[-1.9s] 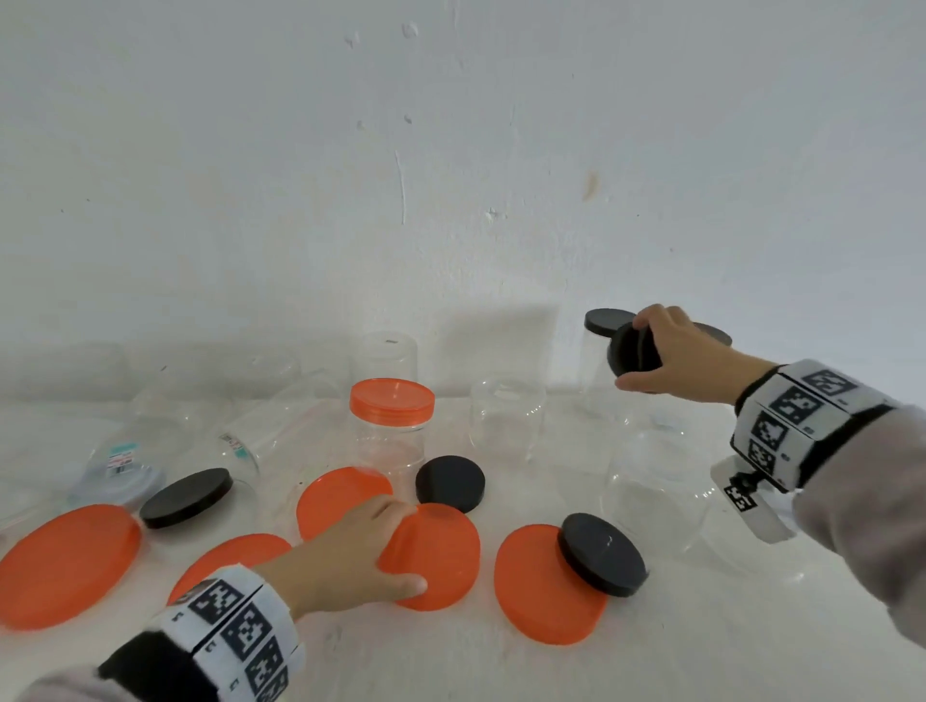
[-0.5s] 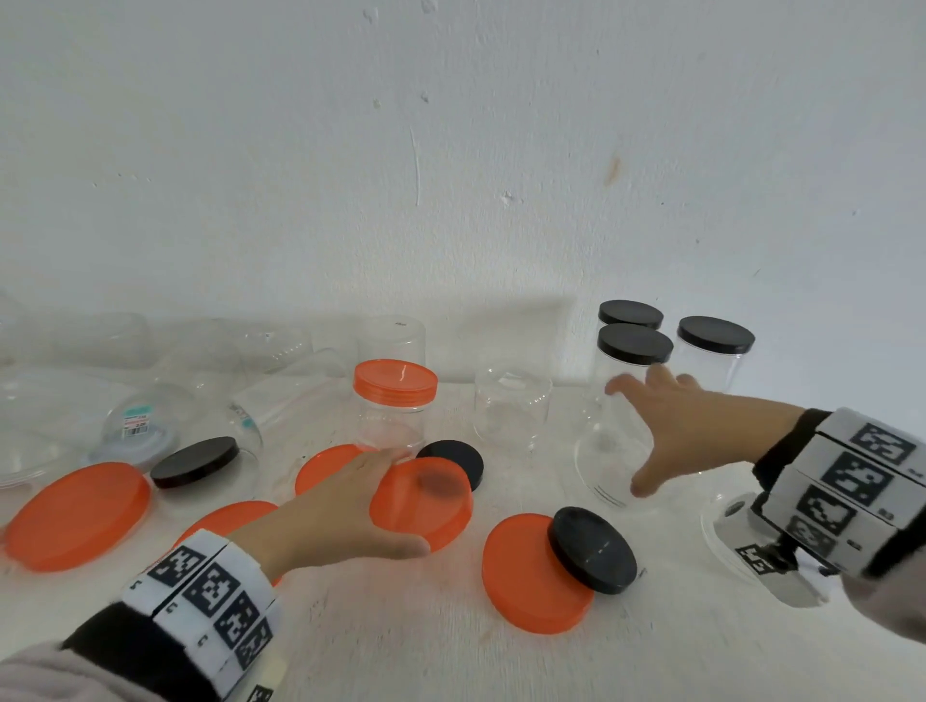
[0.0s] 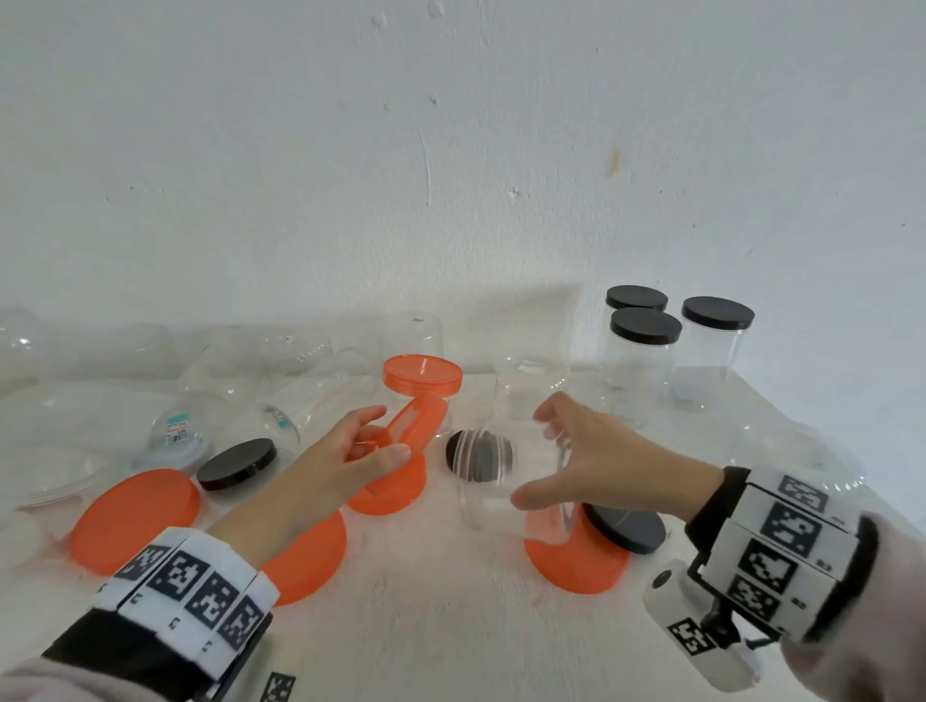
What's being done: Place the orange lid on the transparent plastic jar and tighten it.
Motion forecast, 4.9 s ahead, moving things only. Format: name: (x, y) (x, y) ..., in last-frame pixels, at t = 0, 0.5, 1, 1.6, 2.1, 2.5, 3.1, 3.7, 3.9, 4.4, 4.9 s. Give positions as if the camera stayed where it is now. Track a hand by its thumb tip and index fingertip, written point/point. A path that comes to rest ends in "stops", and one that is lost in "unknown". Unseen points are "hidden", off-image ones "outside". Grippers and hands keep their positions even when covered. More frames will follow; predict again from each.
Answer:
orange lid: (409, 430) (369, 476) (379, 503) (397, 531) (398, 539) stops
clear plastic jar: (512, 479) (415, 522) (419, 544) (387, 585) (392, 590) (396, 588) stops
left hand: (405, 446)/(395, 402) (360, 493)/(359, 427) (386, 559)/(393, 461) (391, 617)/(366, 437) (384, 617)/(389, 489) (385, 613)/(394, 490) (385, 614)/(390, 482) stops
right hand: (512, 504)/(523, 420) (424, 546)/(470, 510) (423, 632)/(436, 494) (434, 623)/(441, 459) (385, 600)/(353, 472) (327, 580)/(393, 468) (365, 605)/(354, 476) (356, 596)/(347, 489) (357, 596)/(367, 477) (361, 599)/(355, 480) (363, 602)/(347, 488)

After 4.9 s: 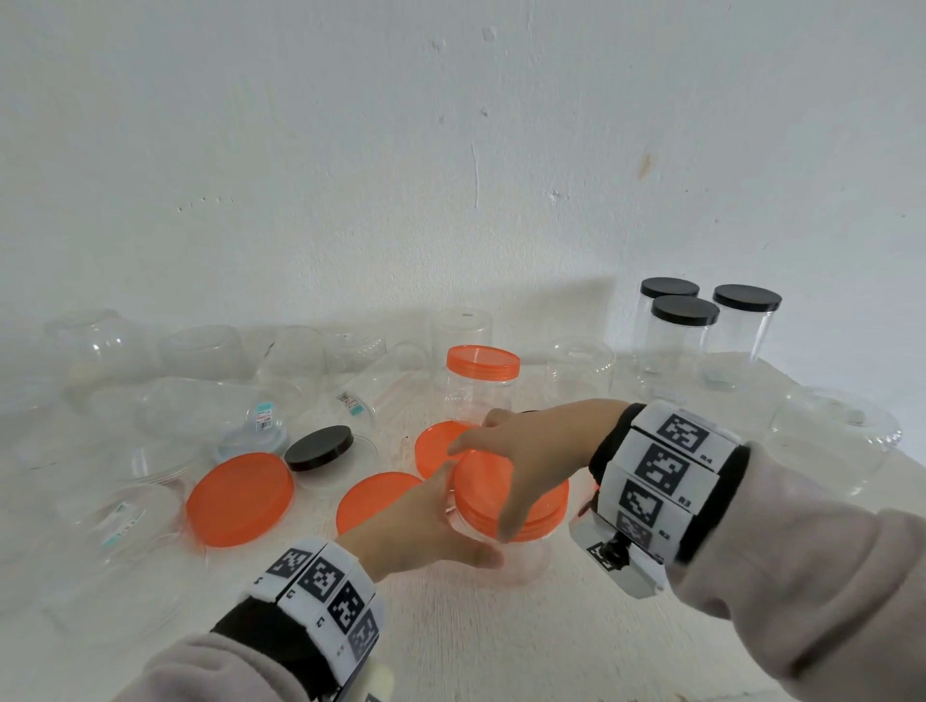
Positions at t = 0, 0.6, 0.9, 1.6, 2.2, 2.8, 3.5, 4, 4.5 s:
orange lid: (509, 494) (510, 494) (511, 494) (509, 494) (509, 496) (510, 494) (509, 499) (517, 502) (548, 489)
clear plastic jar: (505, 540) (507, 540) (505, 541) (505, 541) (505, 541) (506, 542) (504, 544) (515, 546) (540, 531)
left hand: (502, 561)/(478, 452) (501, 561)/(479, 455) (502, 562)/(478, 458) (504, 556)/(475, 454) (505, 561)/(476, 454) (505, 560)/(478, 458) (510, 563)/(486, 455) (524, 573)/(478, 451) (572, 571)/(519, 427)
right hand: (490, 543)/(449, 454) (481, 532)/(454, 456) (502, 543)/(453, 447) (459, 526)/(475, 449) (497, 545)/(444, 458) (474, 525)/(461, 448) (474, 533)/(465, 447) (483, 510)/(475, 439) (573, 364)/(584, 332)

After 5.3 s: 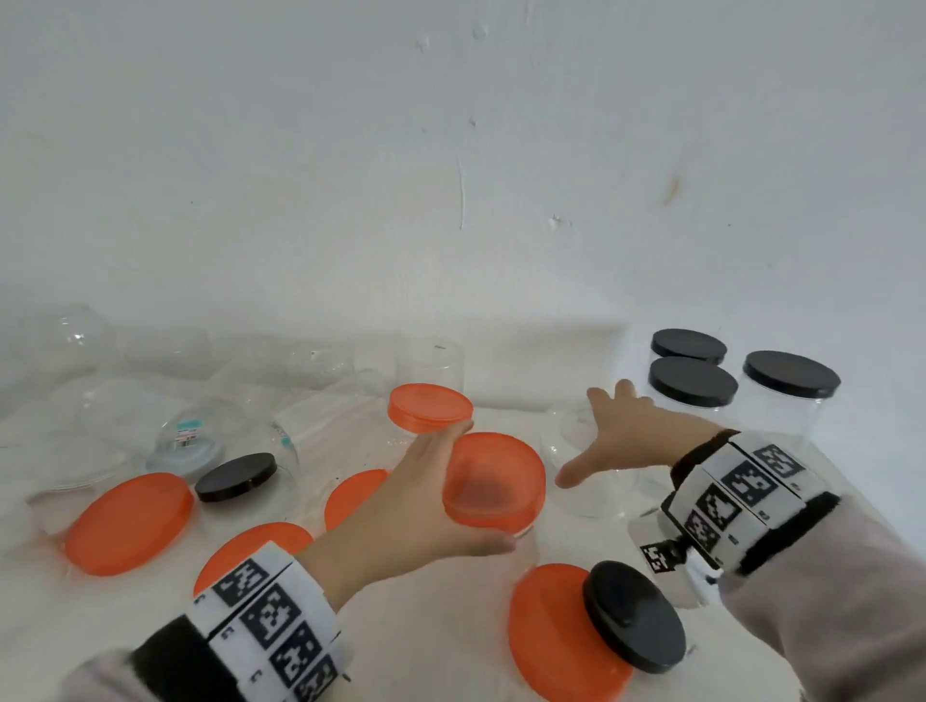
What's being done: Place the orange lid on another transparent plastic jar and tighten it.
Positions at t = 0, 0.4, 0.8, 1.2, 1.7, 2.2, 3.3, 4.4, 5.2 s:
orange lid: (493, 482) (559, 409) (560, 407) (551, 409) stops
clear plastic jar: (489, 524) (552, 446) (555, 443) (545, 448) stops
orange lid: (566, 634) (566, 634) (566, 634) (566, 634) (571, 632) (434, 571) (433, 562) (413, 569) (422, 570)
clear plastic jar: (590, 460) (653, 491) (679, 522) (681, 513) (644, 527) (554, 519) (399, 640) (355, 651) (365, 652)
left hand: (521, 551)/(476, 412) (590, 449)/(540, 376) (585, 442)/(542, 382) (585, 529)/(578, 437) outside/(565, 567) (427, 643)/(423, 517) (394, 663)/(416, 487) outside/(387, 523) (364, 680)/(383, 528)
right hand: (552, 484)/(587, 402) (633, 522)/(669, 421) (667, 583)/(691, 444) (685, 540)/(707, 452) (677, 529)/(665, 517) (578, 529)/(576, 532) (385, 694)/(443, 557) (322, 640)/(393, 503) (302, 620)/(391, 505)

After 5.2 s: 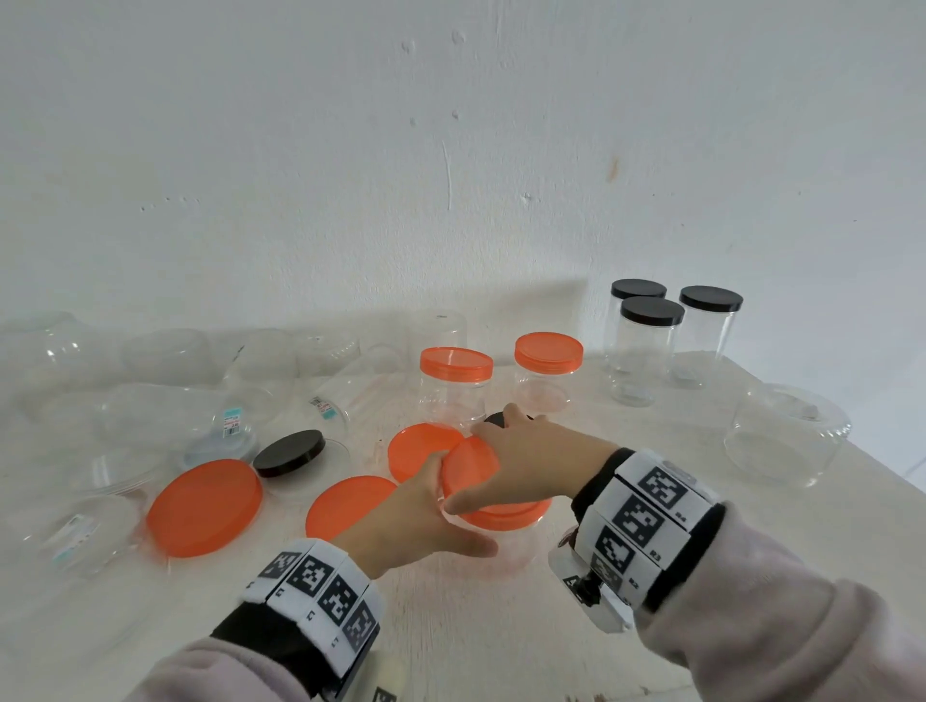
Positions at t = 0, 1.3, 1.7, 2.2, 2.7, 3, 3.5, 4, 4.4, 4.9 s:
left hand: (498, 547)/(465, 450) (500, 551)/(466, 452) (497, 552)/(466, 452) (496, 556)/(473, 453) (500, 554)/(475, 449) (496, 556)/(471, 454) (496, 557)/(476, 462) (500, 555)/(470, 453) (496, 558)/(474, 451) (500, 558)/(480, 464)
right hand: (444, 514)/(465, 433) (444, 521)/(485, 449) (455, 527)/(451, 443) (466, 535)/(438, 451) (472, 537)/(440, 448) (458, 529)/(445, 448) (453, 522)/(463, 451) (452, 525)/(454, 454) (452, 527)/(440, 447) (451, 523)/(461, 437)

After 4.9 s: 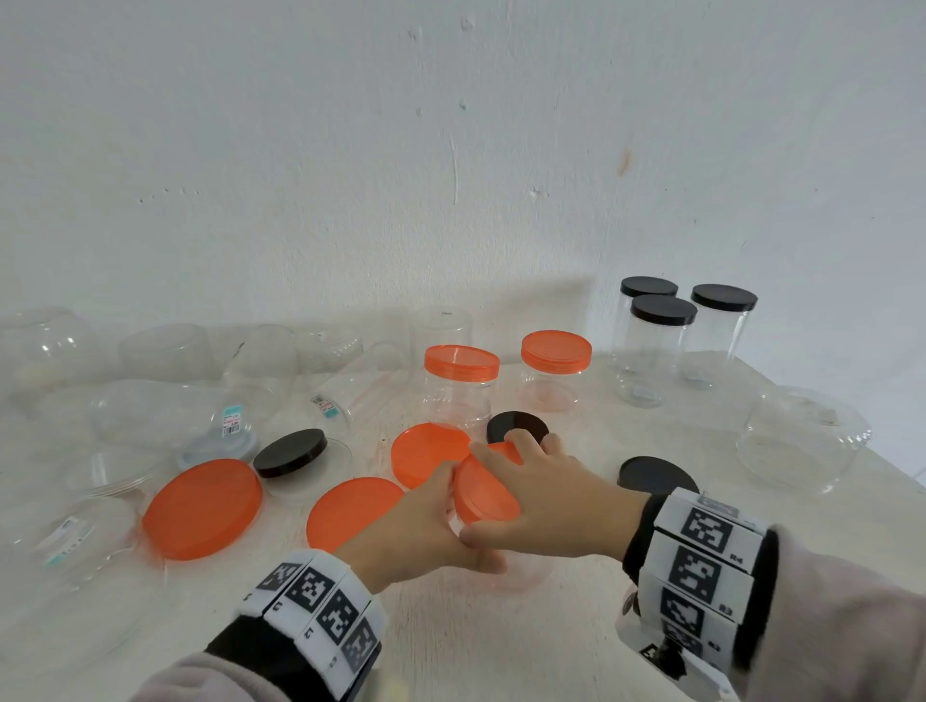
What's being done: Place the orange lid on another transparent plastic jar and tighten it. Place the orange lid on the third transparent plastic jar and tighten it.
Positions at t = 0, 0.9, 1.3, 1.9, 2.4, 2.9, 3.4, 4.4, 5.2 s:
orange lid: (503, 494) (527, 479) (599, 402) (592, 374) (585, 373) stops
clear plastic jar: (502, 544) (525, 524) (592, 445) (588, 412) (580, 405) stops
orange lid: (354, 515) (354, 515) (354, 515) (354, 515) (363, 520) (372, 525) (372, 520) (435, 483) (460, 505)
clear plastic jar: (803, 439) (803, 439) (803, 434) (799, 424) (755, 397) (636, 431) (548, 459) (465, 512) (463, 559)
left hand: (508, 567)/(487, 468) (540, 541)/(511, 423) (623, 441)/(574, 363) (616, 400)/(556, 346) (549, 438)/(528, 397) (425, 541)/(386, 462) (406, 541)/(365, 468) (464, 502)/(440, 424) (453, 585)/(429, 431)
right hand: (458, 530)/(467, 439) (731, 401)/(760, 367) (748, 423)/(793, 387) (752, 445)/(777, 374) (722, 403)/(720, 362) (641, 426)/(612, 422) (560, 451)/(555, 468) (488, 585)/(472, 482) (470, 548)/(452, 420)

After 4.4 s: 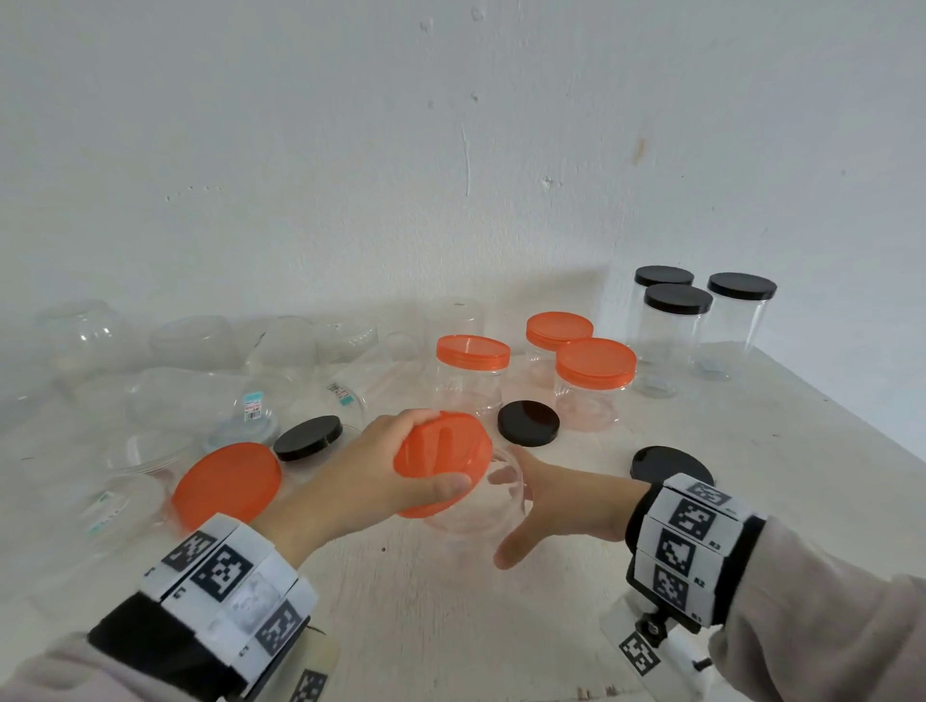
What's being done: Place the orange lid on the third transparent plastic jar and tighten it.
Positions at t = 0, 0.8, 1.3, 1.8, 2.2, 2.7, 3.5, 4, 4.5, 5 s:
orange lid: (441, 463) (466, 486) (495, 478) (501, 468) stops
clear plastic jar: (470, 492) (466, 535) (491, 523) (498, 514) stops
left hand: (469, 482)/(449, 409) (460, 562)/(438, 416) (492, 548)/(468, 439) (506, 541)/(469, 440) (505, 539)/(473, 446) (510, 547)/(476, 444) (506, 535)/(471, 438) (507, 537)/(470, 438) stops
right hand: (494, 563)/(480, 467) (475, 526)/(461, 406) (475, 524)/(443, 429) (473, 511)/(450, 424) (461, 502)/(463, 421) (471, 497)/(467, 415) (447, 496)/(461, 425) (461, 513)/(458, 422) (477, 524)/(450, 434) (490, 525)/(448, 436)

